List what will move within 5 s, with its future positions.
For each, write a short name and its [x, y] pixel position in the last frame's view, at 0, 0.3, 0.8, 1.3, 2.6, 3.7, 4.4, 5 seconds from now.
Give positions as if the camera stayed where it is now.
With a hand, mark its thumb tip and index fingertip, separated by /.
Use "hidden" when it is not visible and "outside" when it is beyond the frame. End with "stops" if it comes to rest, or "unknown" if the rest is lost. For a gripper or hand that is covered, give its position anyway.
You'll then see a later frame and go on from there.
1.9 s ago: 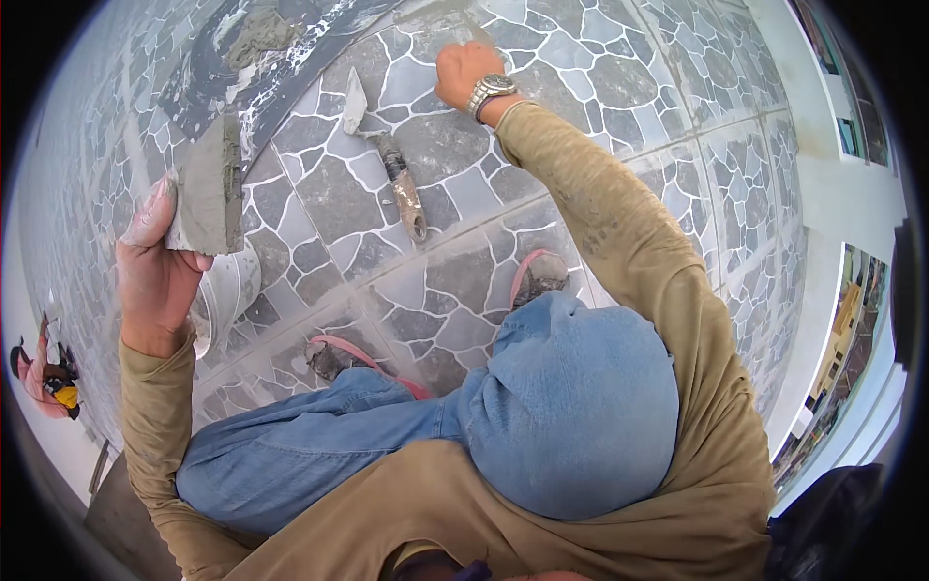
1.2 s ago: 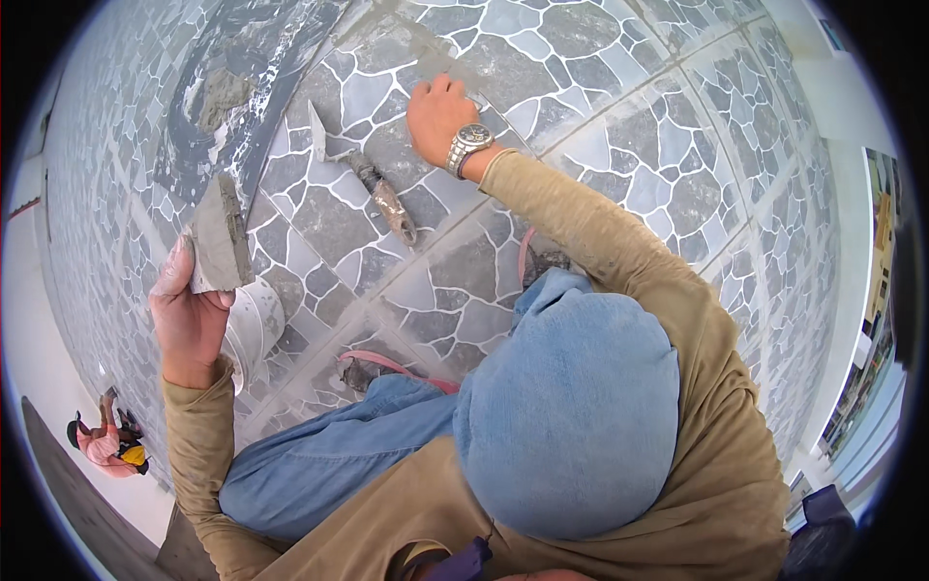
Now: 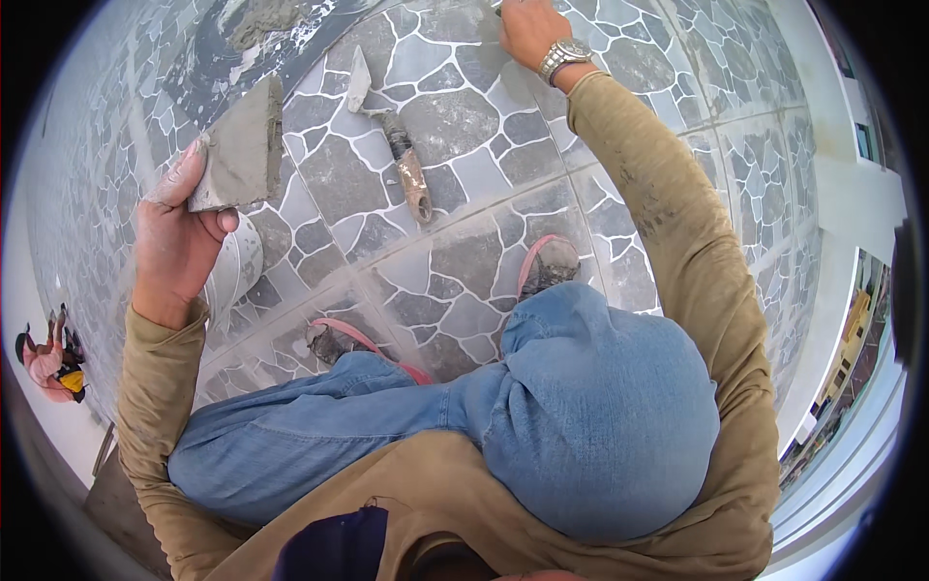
grout-covered flat scraper: [241, 150] [234, 149] [225, 162] [238, 151] [238, 154] [215, 24] outside outside
dark rectangular rubber grout spreader: [501, 12] [530, 4] [479, 35] hidden hidden [576, 64] [504, 33] hidden
left hand: [190, 154]/[224, 134] [189, 145]/[224, 126] [182, 159]/[217, 138] [188, 154]/[224, 137] [192, 158]/[224, 140] [183, 12]/outside outside outside
right hand: [513, 28]/[512, 19] outside [443, 34]/[454, 27] outside outside [588, 61]/[589, 61] [500, 46]/[510, 25] outside

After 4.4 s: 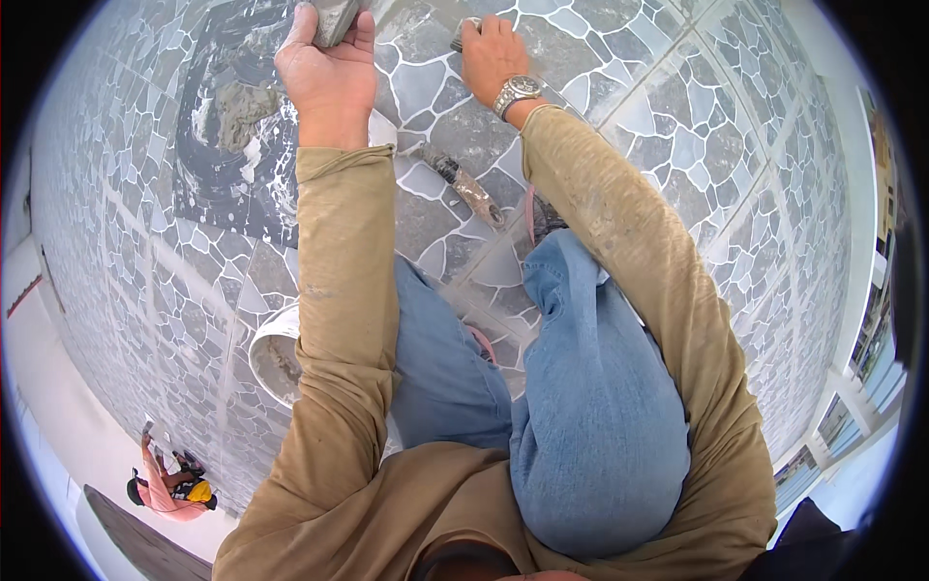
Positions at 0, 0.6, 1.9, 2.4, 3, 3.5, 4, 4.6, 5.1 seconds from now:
grout-covered flat scraper: [334, 17] [307, 24] [313, 17] [316, 16] [445, 46] [415, 39] [392, 41] [367, 40] [350, 44]
dark rectangular rubber grout spreader: [467, 35] hidden [518, 98] [527, 69] [557, 58] [596, 86] [568, 127] [629, 124] [566, 110]
left hand: [304, 2]/outside [268, 12]/outside [282, 24]/outside [283, 21]/outside [414, 26]/[423, 26] [375, 23]/[391, 15] [362, 21]/[381, 16] [355, 5]/outside outside
right hand: [471, 48]/[468, 25] outside [518, 121]/[521, 101] [545, 89]/[525, 58] [609, 64]/[553, 40] [626, 103]/[591, 81] [567, 153]/[569, 131] [618, 136]/[628, 128] [535, 61]/[533, 56]

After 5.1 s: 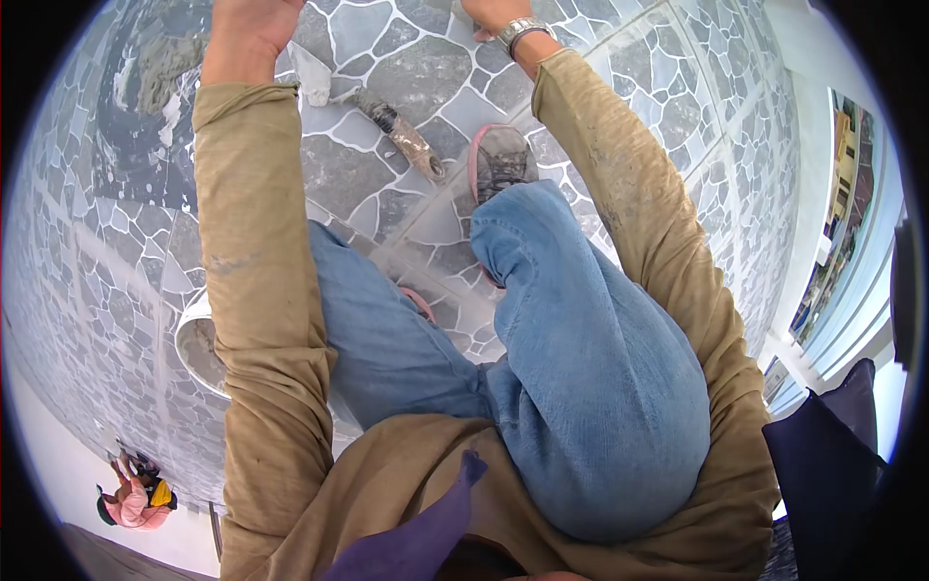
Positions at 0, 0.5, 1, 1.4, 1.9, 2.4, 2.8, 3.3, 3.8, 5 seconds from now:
grout-covered flat scraper: outside outside [233, 1] outside outside outside outside outside outside [171, 21]
dark rectangular rubber grout spreader: [505, 60] [428, 51] [461, 25] [514, 29] [372, 14] [478, 31] [512, 61] [551, 100] [640, 110] outside
left hand: outside outside outside outside outside outside outside outside outside [128, 32]/[152, 1]
right hand: [474, 9]/[473, 5] [434, 66]/[447, 38] [488, 25]/[461, 17] [536, 44]/[516, 30] [386, 30]/[386, 18] [503, 33]/[480, 33] outside [563, 121]/[541, 101] [660, 116]/[658, 106] outside

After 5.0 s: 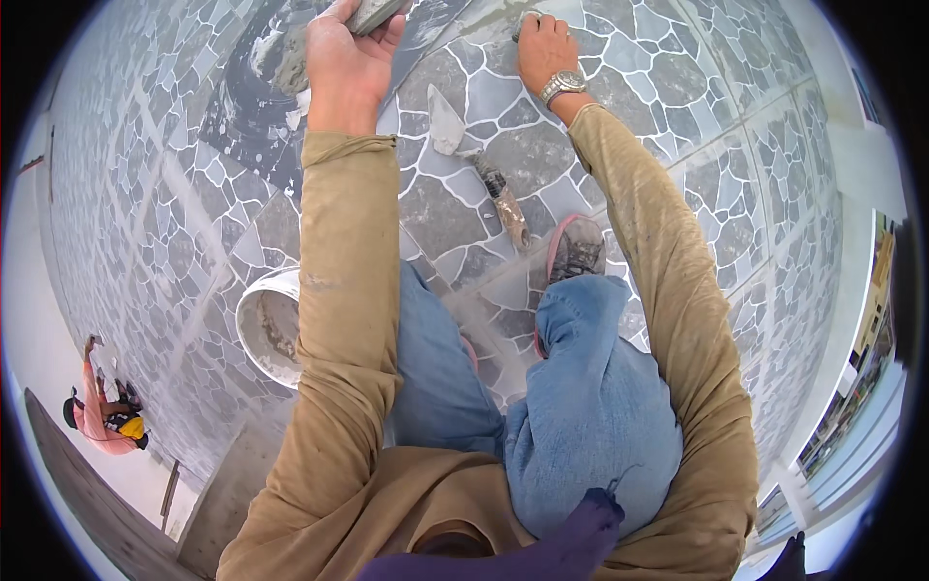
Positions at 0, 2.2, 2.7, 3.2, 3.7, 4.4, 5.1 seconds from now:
grout-covered flat scraper: [376, 13] hidden hidden [342, 26] [323, 31] [341, 24] [357, 23]
dark rectangular rubber grout spreader: [525, 23] [562, 9] [577, 80] [563, 29] [574, 19] [554, 42] [585, 88]
left hand: outside [307, 6]/outside [297, 14]/outside outside [299, 11]/outside [307, 13]/outside [329, 2]/outside
right hand: [527, 43]/[531, 24] [576, 25]/[548, 12] [605, 92]/[573, 77] [559, 49]/[558, 35] [575, 20]/[559, 3] [574, 49]/[550, 39] [603, 103]/[593, 96]

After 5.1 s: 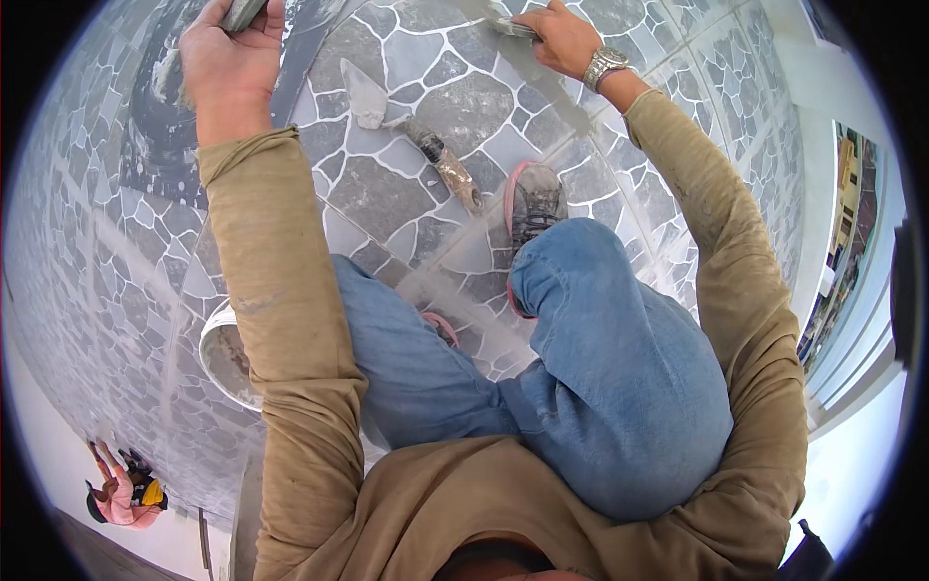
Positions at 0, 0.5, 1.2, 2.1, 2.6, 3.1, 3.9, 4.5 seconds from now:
grout-covered flat scraper: [245, 15] [222, 25] [233, 20] [229, 24] [247, 17] [258, 11] [261, 1] outside
dark rectangular rubber grout spreader: [514, 28] [437, 8] outside [537, 48] [506, 30] [470, 12] [532, 26] [613, 23]
left hand: [211, 3]/outside [192, 17]/outside outside [199, 8]/outside outside [226, 0]/outside outside outside
right hand: [537, 40]/[525, 35] [457, 18]/[439, 5] [505, 9]/outside [560, 59]/[527, 48] [501, 5]/[492, 0] [481, 24]/[471, 14] [559, 38]/[532, 22] [613, 67]/[607, 23]

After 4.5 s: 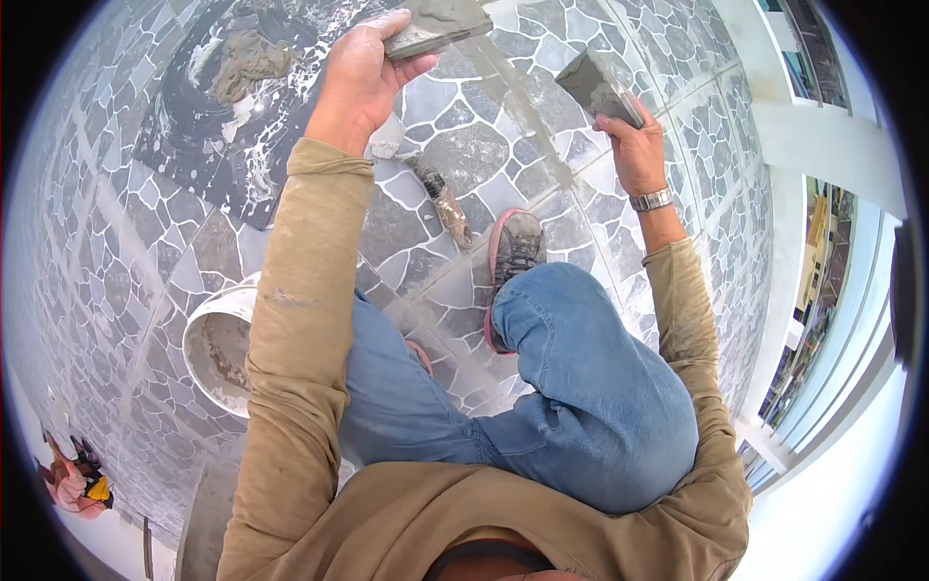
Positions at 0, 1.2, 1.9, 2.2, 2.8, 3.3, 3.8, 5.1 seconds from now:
grout-covered flat scraper: [438, 26] [507, 36] [514, 55] [532, 74] [494, 36] [512, 69] [474, 2] [532, 34]
dark rectangular rubber grout spreader: [598, 89] [614, 87] [605, 84] [620, 50] [597, 70] [586, 126] [580, 81] [604, 73]
left hand: [398, 16]/[414, 17] [485, 33]/[482, 8] [490, 54]/[500, 25] [507, 68]/[518, 42] [455, 32]/[481, 33] [485, 53]/[495, 28] [444, 11]/outside [512, 70]/[524, 19]
right hand: [594, 127]/[594, 88] [651, 85]/[633, 95] [642, 77]/[626, 86] [651, 57]/[637, 52] [612, 93]/[620, 63] [600, 85]/[566, 68] [607, 103]/[594, 92] [644, 80]/[632, 86]

